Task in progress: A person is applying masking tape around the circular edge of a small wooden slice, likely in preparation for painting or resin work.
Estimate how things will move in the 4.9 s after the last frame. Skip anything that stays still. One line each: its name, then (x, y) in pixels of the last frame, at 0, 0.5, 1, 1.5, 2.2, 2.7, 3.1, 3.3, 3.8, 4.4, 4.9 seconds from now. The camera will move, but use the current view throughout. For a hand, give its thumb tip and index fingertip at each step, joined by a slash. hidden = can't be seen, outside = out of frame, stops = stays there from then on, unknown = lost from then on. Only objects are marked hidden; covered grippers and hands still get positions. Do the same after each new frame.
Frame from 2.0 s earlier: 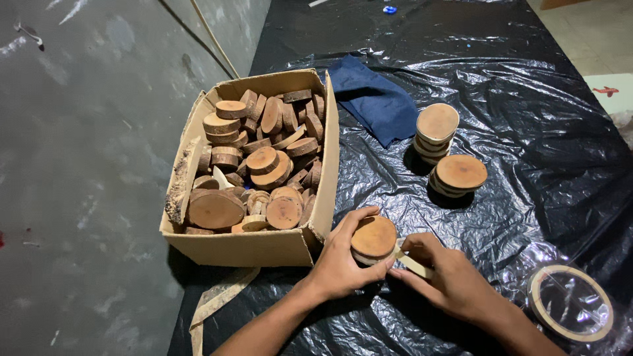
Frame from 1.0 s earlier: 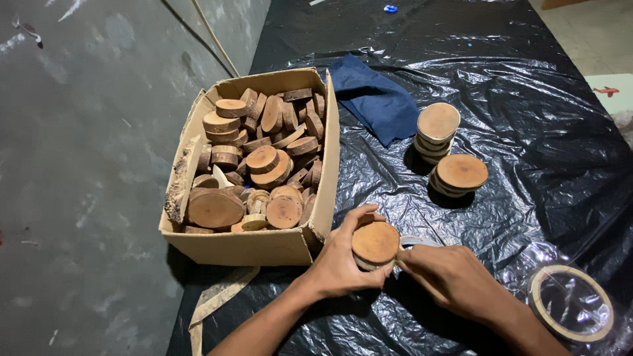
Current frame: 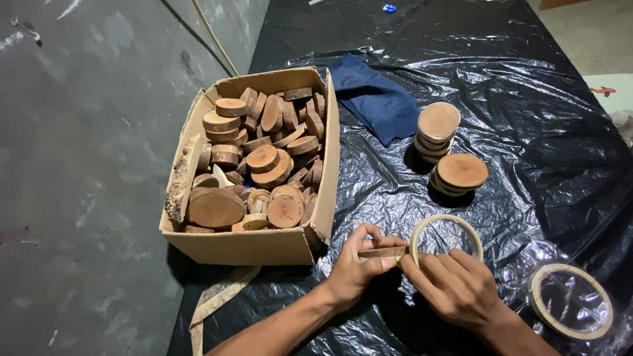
large round wooden slice: (382, 253) (377, 242) (375, 242) (374, 242) (367, 240) (369, 248) (374, 250) (386, 229) (386, 233) (390, 237) (393, 237)
thin masking tape roll: (446, 247) (436, 242) (425, 250) (420, 253) (430, 243) (421, 249) stops
left hand: (391, 261)/(379, 242) (394, 257)/(368, 232) (394, 266)/(365, 232) (390, 267)/(370, 225) (373, 248)/(365, 232) (337, 235)/(370, 236) (371, 253)/(372, 239) (387, 270)/(365, 207) (384, 264)/(371, 198) (387, 268)/(382, 212) (387, 265)/(376, 203)
right hand: (406, 265)/(406, 257) (412, 254)/(409, 260) (405, 263)/(417, 272) (403, 264)/(405, 272) (396, 263)/(396, 247) (393, 287)/(399, 260) (397, 266)/(394, 227) (402, 254)/(411, 204) (398, 276)/(408, 208) (404, 273)/(409, 222) (402, 277)/(422, 206)

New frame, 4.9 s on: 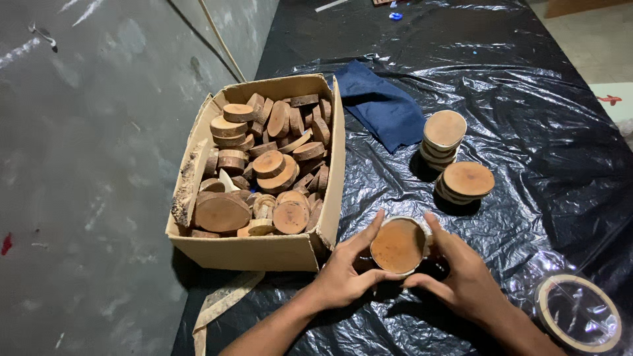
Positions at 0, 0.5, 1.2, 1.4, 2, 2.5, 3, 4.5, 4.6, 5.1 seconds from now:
large round wooden slice: (399, 245) (400, 250) (399, 247) (397, 243) (398, 243) (398, 246) (395, 251) (407, 267) (408, 265) (413, 253)
left hand: (393, 273)/(382, 210) (393, 275)/(393, 222) (395, 276)/(390, 215) (394, 272)/(382, 207) (396, 276)/(380, 205) (393, 273)/(384, 211) (380, 247)/(386, 214) (387, 256)/(399, 255) (383, 255)/(395, 263) (400, 276)/(401, 248)
right hand: (408, 286)/(429, 214) (408, 282)/(419, 220) (418, 274)/(417, 221) (422, 257)/(421, 214) (406, 273)/(414, 218) (425, 248)/(416, 221) (418, 254)/(411, 227) (426, 250)/(419, 249) (431, 248)/(420, 246) (438, 241)/(429, 243)

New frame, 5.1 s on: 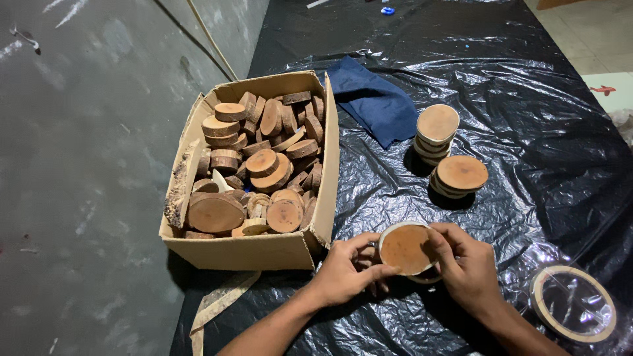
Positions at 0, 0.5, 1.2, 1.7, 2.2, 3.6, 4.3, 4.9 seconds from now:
large round wooden slice: (408, 248) (401, 246) (393, 251) (444, 209) (466, 169) stops
small round wooden slice: (284, 216) (284, 216) (284, 216) (284, 216) (284, 216) (284, 216) (281, 215) (289, 189)
left hand: (395, 271)/(396, 243) (371, 239)/(382, 252) (370, 237)/(376, 252) (371, 247)/(387, 227) (376, 256)/(394, 236) (287, 188)/(287, 177) (287, 219)/(287, 187) (279, 200)/(274, 179)
right hand: (433, 235)/(424, 238) (414, 253)/(417, 226) (403, 283)/(396, 217) (429, 241)/(457, 191) (442, 186)/(468, 149) (400, 258)/(425, 265) (398, 262)/(424, 266) (399, 306)/(431, 283)

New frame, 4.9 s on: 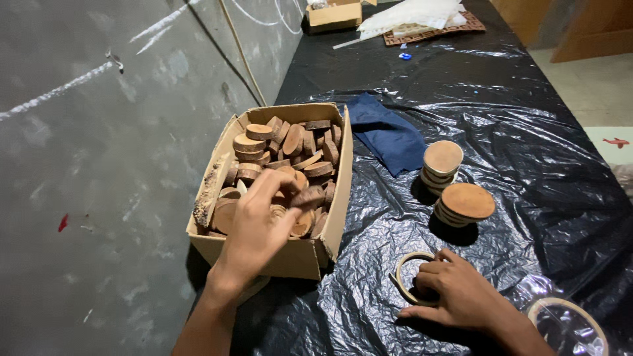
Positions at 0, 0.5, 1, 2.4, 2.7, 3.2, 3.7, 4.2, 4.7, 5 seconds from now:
thin masking tape roll: (420, 279) (422, 278) (429, 249) (432, 250) (434, 250) (435, 252) stops
small round wooden slice: (308, 199) (396, 249) (382, 230) (391, 248) (391, 249) (394, 254) stops
left hand: (299, 206)/(297, 188) (398, 256)/(395, 243) (382, 236)/(383, 217) (384, 260)/(408, 240) (387, 259)/(406, 237) (385, 263)/(410, 240) (391, 263)/(414, 247) (386, 266)/(413, 251) (372, 261)/(406, 246) (385, 252)/(403, 242)
right hand: (398, 320)/(430, 302) (425, 312)/(426, 303) (433, 269)/(425, 246) (434, 256)/(432, 234) (434, 256)/(433, 232) (437, 256)/(435, 226) (436, 254)/(435, 223) (435, 256)/(437, 224) (442, 255)/(426, 236) (434, 268)/(419, 239)

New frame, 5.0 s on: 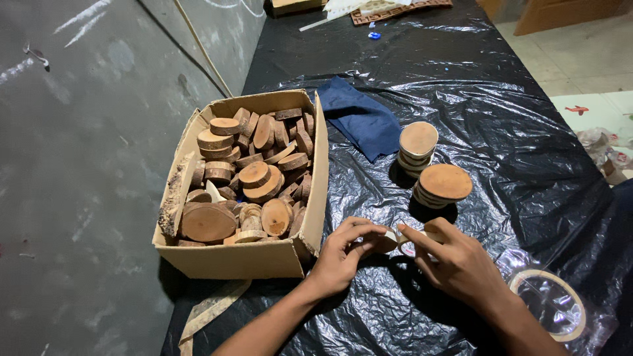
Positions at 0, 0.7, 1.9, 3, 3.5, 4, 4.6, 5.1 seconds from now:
thin masking tape roll: (418, 242) (414, 242) (415, 248) (417, 246) (416, 246) (414, 250) (409, 253) (407, 252)
left hand: (367, 243)/(384, 231) (376, 246)/(375, 233) (377, 250)/(385, 233) (372, 254)/(389, 239) (374, 252)/(387, 240) (372, 243)/(384, 235) (374, 242)/(377, 221) (364, 248)/(374, 235)
right hand: (417, 254)/(401, 227) (403, 250)/(397, 223) (402, 250)/(399, 234) (403, 247)/(402, 221) (409, 245)/(400, 222) (420, 247)/(398, 231) (411, 257)/(388, 238) (403, 261)/(387, 238)

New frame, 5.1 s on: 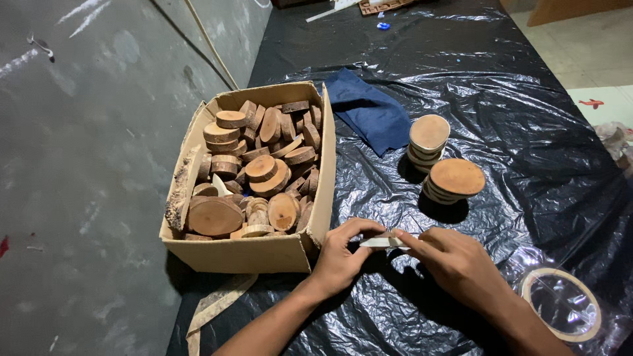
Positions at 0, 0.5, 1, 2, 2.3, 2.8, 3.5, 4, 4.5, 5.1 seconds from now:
thin masking tape roll: (417, 249) (423, 254) (423, 262) (420, 260) (421, 255) (416, 251) (419, 264) (418, 261) stops
left hand: (373, 244)/(383, 232) (382, 242)/(389, 225) (381, 235)/(385, 220) (389, 247)/(386, 230) (387, 247)/(383, 228) (382, 241)/(378, 215) (383, 241)/(379, 223) (389, 252)/(383, 230) (384, 247)/(388, 229) (382, 241)/(383, 223)
right hand: (413, 258)/(397, 234) (421, 246)/(410, 219) (421, 256)/(403, 234) (418, 256)/(393, 241) (411, 258)/(402, 221) (414, 252)/(403, 226) (410, 261)/(397, 239) (410, 264)/(397, 238) (407, 260)/(394, 239) (413, 254)/(400, 238)

